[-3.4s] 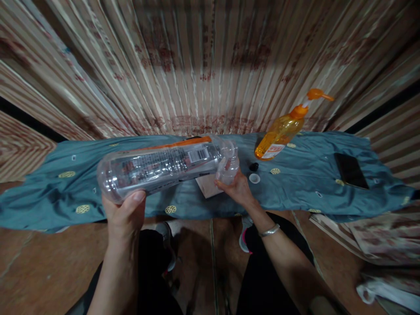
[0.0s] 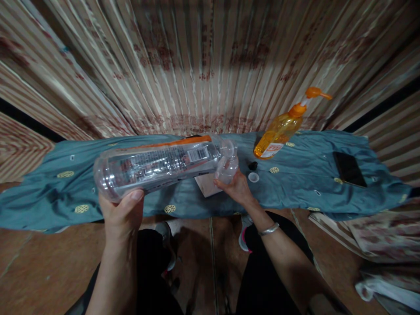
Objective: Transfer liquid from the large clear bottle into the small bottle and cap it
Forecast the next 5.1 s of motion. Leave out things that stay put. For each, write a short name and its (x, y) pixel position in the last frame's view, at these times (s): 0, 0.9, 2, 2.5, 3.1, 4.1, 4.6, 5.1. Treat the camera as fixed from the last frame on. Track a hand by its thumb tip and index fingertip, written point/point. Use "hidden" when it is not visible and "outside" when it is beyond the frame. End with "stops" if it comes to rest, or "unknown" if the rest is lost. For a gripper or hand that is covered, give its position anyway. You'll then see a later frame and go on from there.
left hand: (150, 187)/(126, 155) (148, 187)/(125, 158) (151, 187)/(120, 149) (148, 187)/(123, 163) (149, 188)/(124, 165) (151, 189)/(128, 167) (150, 188)/(128, 163) (150, 189)/(126, 158)

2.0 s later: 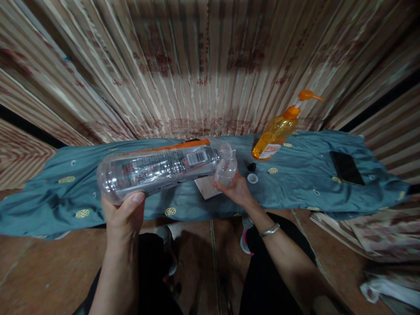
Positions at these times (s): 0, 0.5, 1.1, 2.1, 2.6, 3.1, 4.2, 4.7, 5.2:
left hand: (152, 190)/(122, 154) (148, 190)/(125, 167) (149, 190)/(126, 169) (151, 191)/(129, 171) (151, 191)/(129, 167) (150, 192)/(127, 162) (151, 191)/(126, 159) (153, 191)/(129, 161) (152, 190)/(126, 158)

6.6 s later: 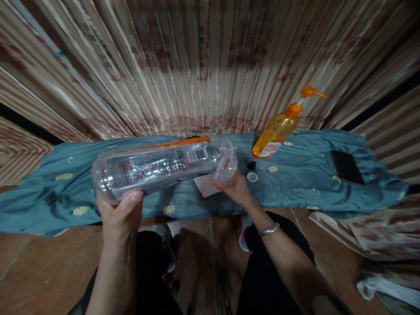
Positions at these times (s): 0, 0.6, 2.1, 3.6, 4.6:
left hand: (149, 189)/(122, 159) (152, 182)/(114, 145) (146, 187)/(126, 164) (143, 182)/(127, 157) (144, 184)/(128, 160)

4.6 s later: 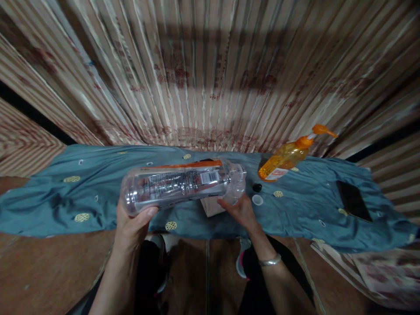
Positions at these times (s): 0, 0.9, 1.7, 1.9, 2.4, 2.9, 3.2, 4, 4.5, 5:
left hand: (159, 203)/(144, 175) (158, 203)/(138, 172) (162, 202)/(132, 161) (161, 202)/(132, 162) (160, 203)/(136, 164) (163, 207)/(147, 176) (163, 205)/(147, 176) (160, 206)/(149, 178) (161, 205)/(144, 173) (162, 203)/(140, 170)

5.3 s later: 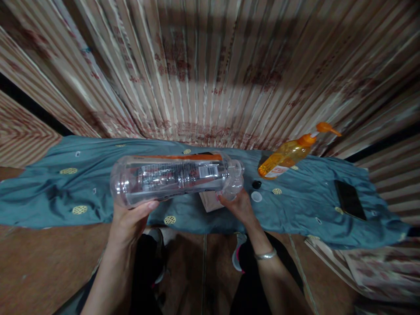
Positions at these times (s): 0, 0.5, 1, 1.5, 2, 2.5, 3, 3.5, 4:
left hand: (163, 196)/(132, 159) (162, 196)/(133, 159) (162, 194)/(137, 161) (166, 196)/(133, 157) (163, 198)/(143, 164) (164, 198)/(144, 165) (163, 198)/(142, 161) stops

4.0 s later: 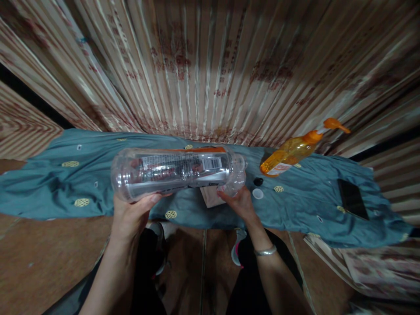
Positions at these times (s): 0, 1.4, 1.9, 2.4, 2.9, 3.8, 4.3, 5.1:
left hand: (167, 191)/(144, 155) (167, 192)/(145, 156) (166, 192)/(150, 159) (166, 193)/(151, 160) (167, 192)/(146, 154) (168, 192)/(142, 153) stops

